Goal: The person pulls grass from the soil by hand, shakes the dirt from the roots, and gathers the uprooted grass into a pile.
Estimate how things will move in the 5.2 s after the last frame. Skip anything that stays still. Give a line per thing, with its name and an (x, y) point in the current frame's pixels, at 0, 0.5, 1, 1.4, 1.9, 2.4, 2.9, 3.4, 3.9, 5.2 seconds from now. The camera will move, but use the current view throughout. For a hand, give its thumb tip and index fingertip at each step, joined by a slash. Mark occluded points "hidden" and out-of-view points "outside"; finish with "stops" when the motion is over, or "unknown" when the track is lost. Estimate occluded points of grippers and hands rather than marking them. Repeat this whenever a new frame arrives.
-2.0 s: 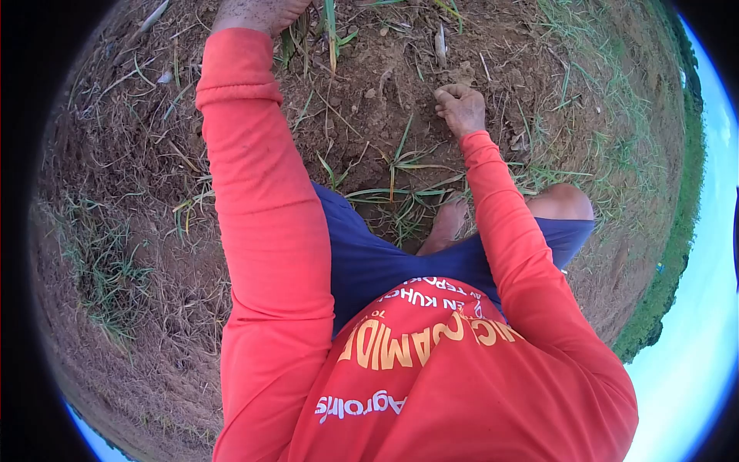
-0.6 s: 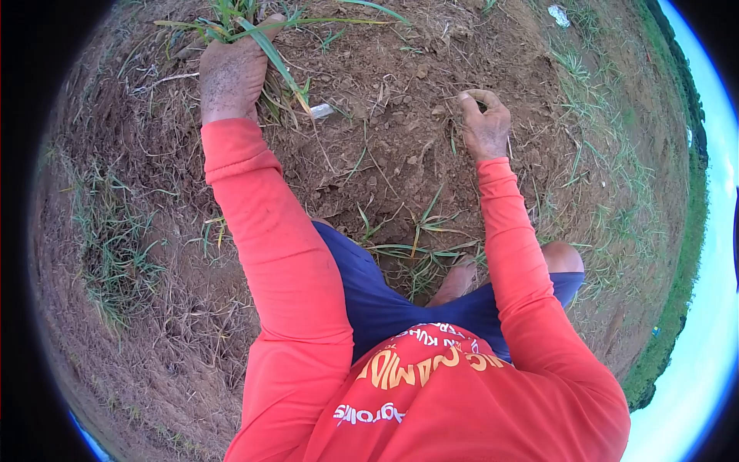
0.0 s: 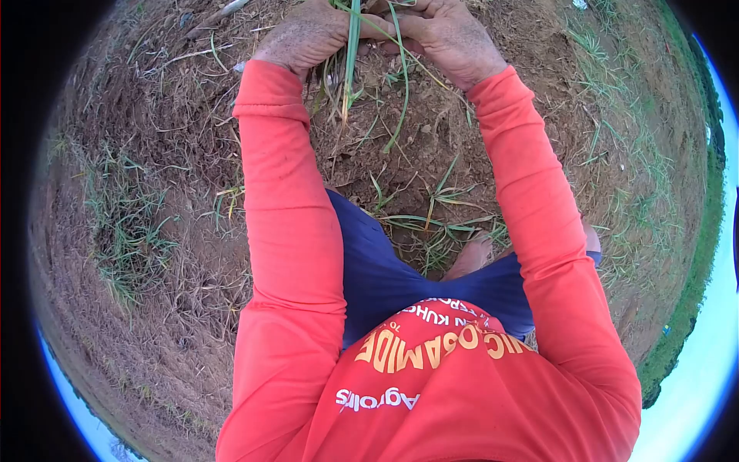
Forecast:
bunch of green grass: (352, 21) (290, 32) (295, 24) (304, 29) (307, 31) (311, 29) (305, 6) (469, 29) (442, 31) hidden
left hand: (402, 25)/(404, 6) (284, 8)/(277, 9) (293, 6)/outside (294, 9)/(284, 4) (301, 6)/(290, 4) (303, 7)/(291, 2) (327, 14)/(314, 19) (482, 83)/(467, 64) (416, 77)/(402, 57) (533, 23)/(515, 24)
right hand: (391, 14)/(377, 18) (365, 92)/(364, 83) (394, 71)/(396, 72) (403, 107)/(390, 90) (383, 118)/(377, 110) (382, 116)/(384, 114) (438, 85)/(439, 81) (470, 65)/(457, 59) (485, 82)/(470, 70) (534, 192)/(540, 192)

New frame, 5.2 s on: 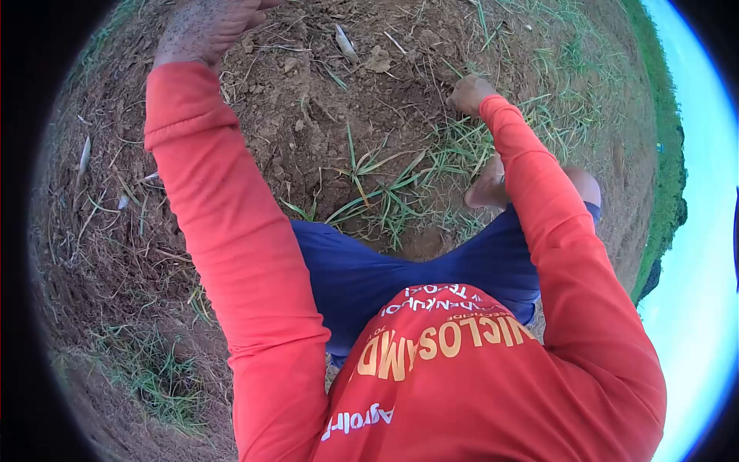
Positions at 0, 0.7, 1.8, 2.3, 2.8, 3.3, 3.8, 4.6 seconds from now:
bunch of long grass with roots: hidden hidden hidden hidden (434, 139) (457, 144) (481, 87) (436, 39)
left hand: outside (344, 5)/(326, 7) (319, 7)/(300, 8) (300, 6)/(286, 11) (304, 12)/(285, 15) (314, 18)/(295, 25) (328, 21)/(303, 20) outside/(416, 24)
right hand: (449, 105)/(457, 100) (447, 120)/(450, 121) (461, 111)/(456, 106) (435, 144)/(443, 143) (440, 155)/(438, 149) (453, 143)/(459, 148) (475, 83)/(477, 93) (453, 56)/(451, 36)

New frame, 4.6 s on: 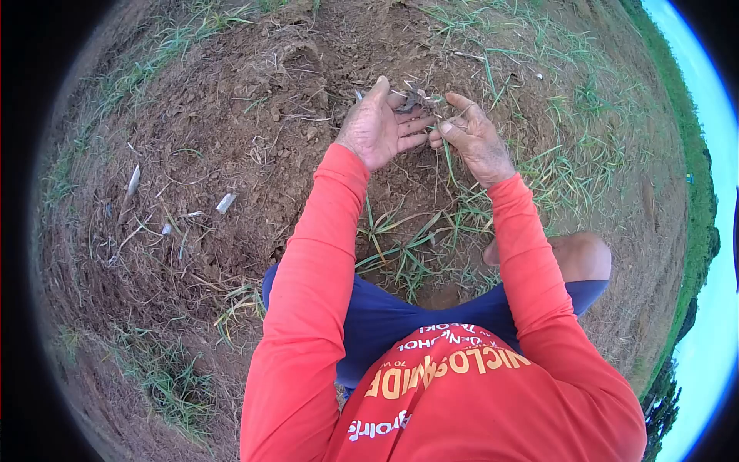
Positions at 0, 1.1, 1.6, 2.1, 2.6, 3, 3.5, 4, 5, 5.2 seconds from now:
bunch of long grass with roots: (430, 110) (405, 104) (396, 100) (392, 97) (410, 94) (416, 119) (419, 157) (439, 158) (560, 128) (560, 120)
yellow-green grass tuft: hidden (490, 186) (491, 189) (491, 190) (529, 167) (489, 140) hidden hidden hidden hidden
left hand: (385, 77)/(413, 96) (400, 79)/(404, 88) (386, 73)/(393, 85) (385, 70)/(391, 81) (405, 67)/(410, 77) (414, 101)/(414, 112) (426, 105)/(420, 115) (441, 86)/(423, 88) (544, 39)/(526, 52) (546, 52)/(531, 57)
right hand: (444, 126)/(446, 104) (497, 166)/(501, 172) (497, 182)/(498, 185) (498, 178)/(498, 187) (541, 138)/(540, 147) (504, 123)/(499, 126) (515, 162)/(506, 148) (578, 109)/(575, 109) (587, 94)/(586, 93) (588, 100)/(587, 100)

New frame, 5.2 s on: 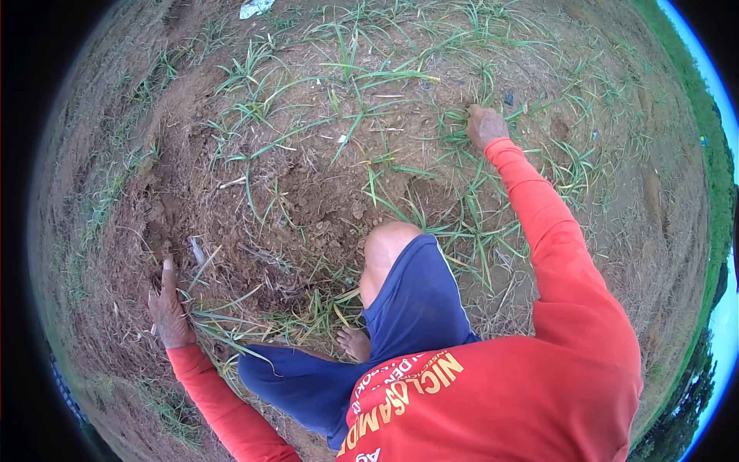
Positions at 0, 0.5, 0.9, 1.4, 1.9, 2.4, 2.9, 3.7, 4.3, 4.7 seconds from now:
bunch of long grass with roots: (206, 323) (272, 263) (317, 237) (322, 230) (352, 190) (321, 235) (286, 269) (271, 268) (264, 281) (254, 286)
grass tuft with soil-covered roots: (462, 125) (476, 123) (487, 68) (470, 114) (422, 134) hidden hidden hidden hidden hidden
thin grass tuft: hidden hidden hidden hidden hidden (366, 121) (353, 120) (366, 91) (321, 123) (346, 125)
left hand: (165, 262)/(170, 263) (253, 203)/(255, 210) (313, 192)/(312, 187) (315, 198)/(319, 197) (326, 164)/(339, 149) (290, 182)/(292, 181) (270, 207)/(263, 203) (259, 208)/(256, 206) (244, 222)/(242, 218) (231, 233)/(230, 226)
right hand: (474, 120)/(476, 117) (497, 103)/(503, 100) (508, 69)/(519, 65) (483, 99)/(489, 96) (433, 118)/(420, 108) (388, 165)/(379, 148) (362, 119)/(364, 110) (381, 91)/(396, 97) (334, 131)/(338, 119) (342, 120)/(354, 114)

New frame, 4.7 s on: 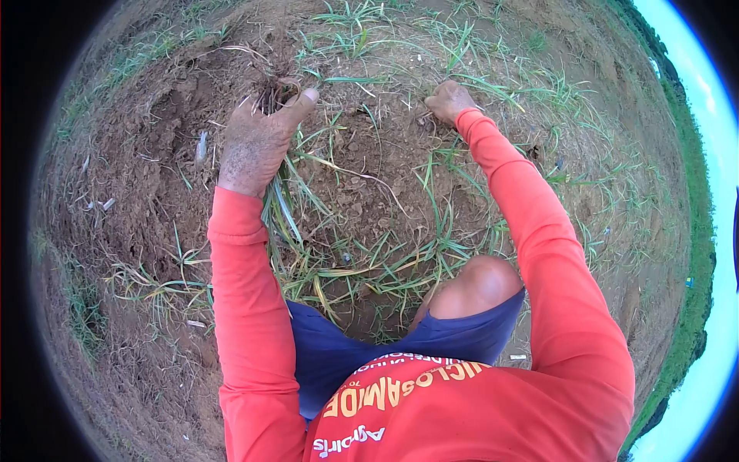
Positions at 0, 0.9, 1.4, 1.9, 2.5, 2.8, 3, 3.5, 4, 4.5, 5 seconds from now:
bunch of long grass with roots: (283, 179) (317, 167) (320, 152) (295, 155) (289, 158) (288, 153) (286, 154) (297, 154) (320, 190) (292, 181) (274, 183)
thin grass tuft: (432, 104) (455, 69) hidden hidden hidden hidden hidden hidden hidden hidden hidden
grass tuft with soil-covered roots: hidden hidden (458, 60) (455, 65) (448, 68) (447, 77) (448, 76) (486, 37) (470, 60) hidden hidden
left hand: (310, 97)/(304, 97) (358, 103)/(346, 98) (349, 132)/(338, 117) (325, 129)/(316, 114) (318, 130)/(307, 117) (317, 129)/(310, 118) (313, 129)/(305, 118) (332, 107)/(324, 102) (336, 117)/(337, 126) (293, 110)/(294, 126) (277, 103)/(274, 120)
right hand: (429, 99)/(439, 101) (450, 89)/(461, 104) (417, 97)/(411, 86) (447, 87)/(444, 75) (447, 80)/(450, 78) (449, 90)/(452, 88) (451, 83)/(457, 83) (506, 35)/(502, 30) (482, 70)/(477, 66) (434, 200)/(429, 183) (438, 168)/(448, 159)

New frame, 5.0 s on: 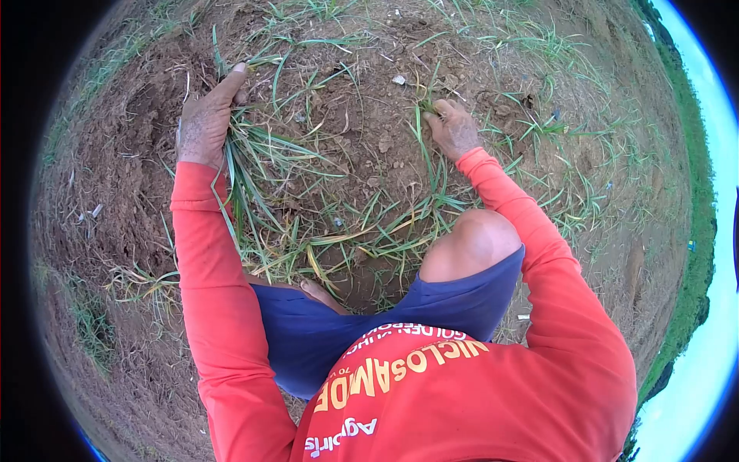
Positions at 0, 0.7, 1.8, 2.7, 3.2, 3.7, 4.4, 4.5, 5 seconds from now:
bunch of long grass with roots: (247, 150) (245, 152) (238, 164) (247, 157) (219, 169) (205, 175) (256, 165) (277, 168) (273, 138)
small grass tuft: (425, 109) (424, 121) (424, 125) (414, 118) (412, 108) (424, 96) (455, 86) (444, 79) hidden
left hand: (242, 67)/(241, 86) (245, 73)/(243, 91) (232, 79)/(231, 95) (250, 71)/(249, 92) (208, 84)/(212, 98) (190, 95)/(195, 106) (271, 92)/(266, 109) (292, 91)/(289, 108) (255, 77)/(257, 82)
right hand: (426, 119)/(436, 109) (430, 123)/(441, 125) (428, 124)/(432, 131) (418, 140)/(411, 121) (413, 115)/(419, 105) (425, 101)/(434, 98) (450, 76)/(451, 83) (442, 68)/(438, 75) (322, 109)/(305, 88)

